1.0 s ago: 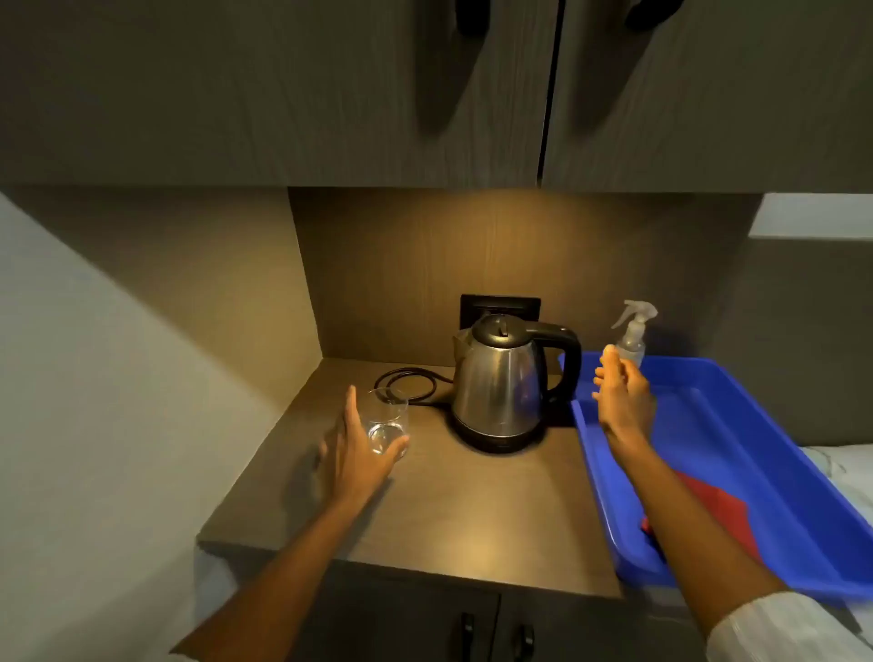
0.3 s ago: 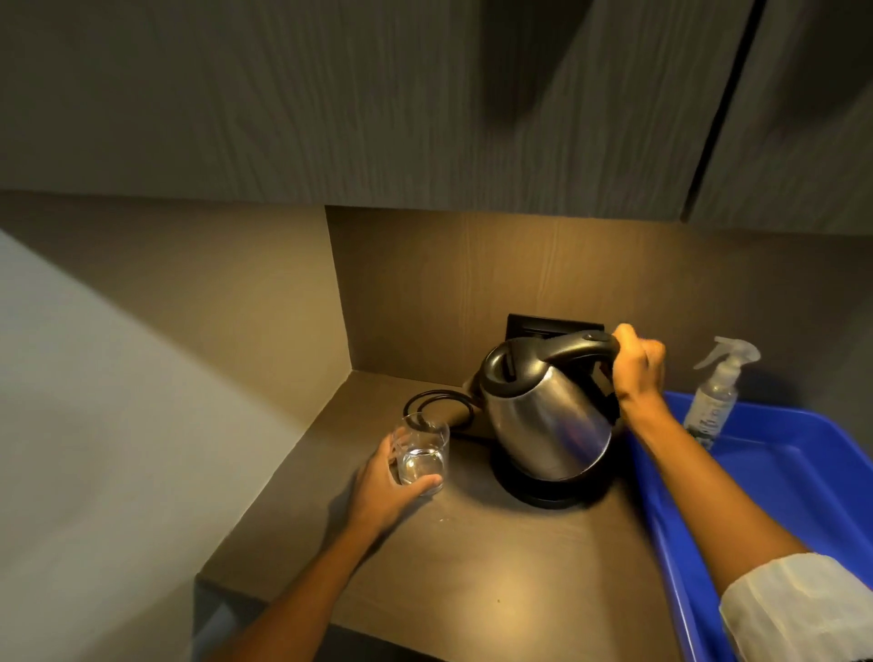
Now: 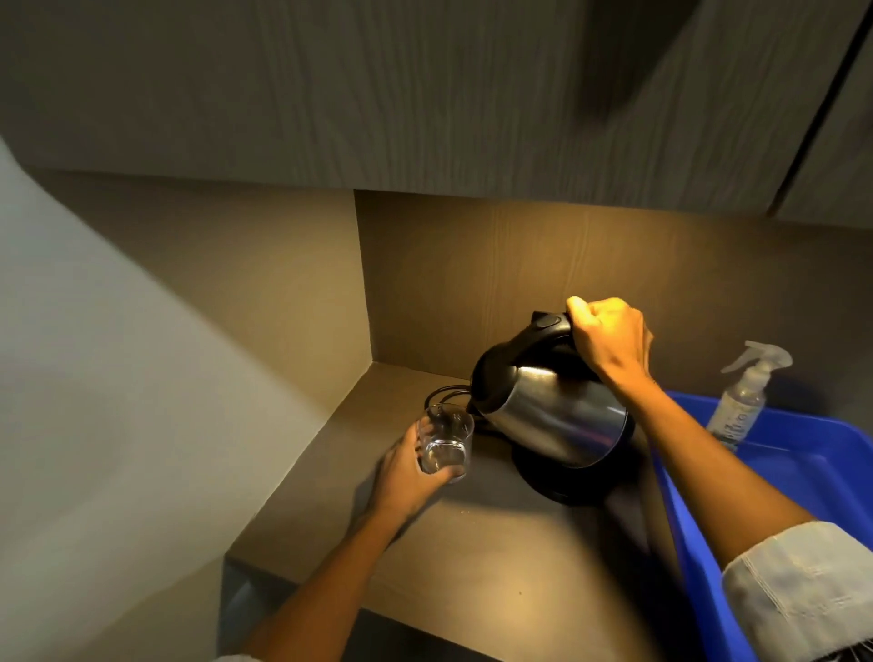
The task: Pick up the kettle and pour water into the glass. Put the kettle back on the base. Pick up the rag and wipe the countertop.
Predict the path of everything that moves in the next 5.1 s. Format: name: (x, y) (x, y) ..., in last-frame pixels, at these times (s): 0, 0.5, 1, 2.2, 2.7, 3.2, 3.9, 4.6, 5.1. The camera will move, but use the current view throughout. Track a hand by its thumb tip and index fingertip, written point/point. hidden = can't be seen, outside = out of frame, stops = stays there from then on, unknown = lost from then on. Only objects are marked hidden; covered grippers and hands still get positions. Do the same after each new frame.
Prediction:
stainless steel electric kettle: (552, 405) (538, 390) (532, 375) (579, 425) (576, 419) stops
clear drinking glass: (445, 444) (445, 439) (446, 438) (444, 443) (450, 445) (450, 445) (450, 445) (445, 434) (397, 405)
red folded rag: (851, 656) (851, 656) (851, 656) (851, 656) (851, 656) (851, 656) (704, 549) (505, 540) (460, 444)
left hand: (465, 474)/(433, 421) (468, 473)/(434, 422) (467, 473)/(429, 419) (461, 471)/(424, 421) (464, 462)/(409, 409) (636, 538)/(646, 516) (685, 535)/(655, 469) (474, 459)/(420, 413) (425, 429)/(376, 390)
right hand: (578, 300)/(592, 343) (524, 285)/(546, 323) (504, 284)/(524, 313) (692, 385)/(678, 394) (686, 391)/(663, 400) (798, 568)/(815, 569) (705, 487)/(709, 476) (455, 568)/(480, 515) (423, 455)/(443, 423)

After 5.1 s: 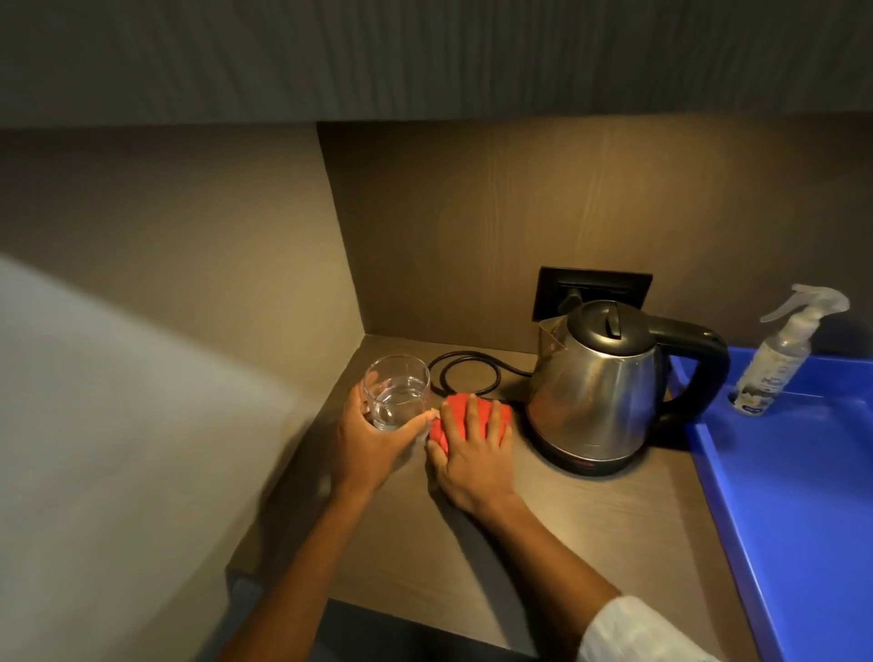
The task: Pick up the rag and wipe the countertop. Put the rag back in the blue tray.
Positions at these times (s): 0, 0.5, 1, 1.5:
clear drinking glass: (397, 393) (407, 412) (451, 424) (470, 447)
red folded rag: (471, 423) (488, 522) (583, 556) (663, 551)
left hand: (431, 416)/(372, 375) (444, 437)/(386, 394) (483, 448)/(429, 402) (681, 574)/(623, 476)
right hand: (431, 439)/(449, 401) (465, 564)/(459, 509) (574, 517)/(589, 464) (672, 538)/(666, 493)

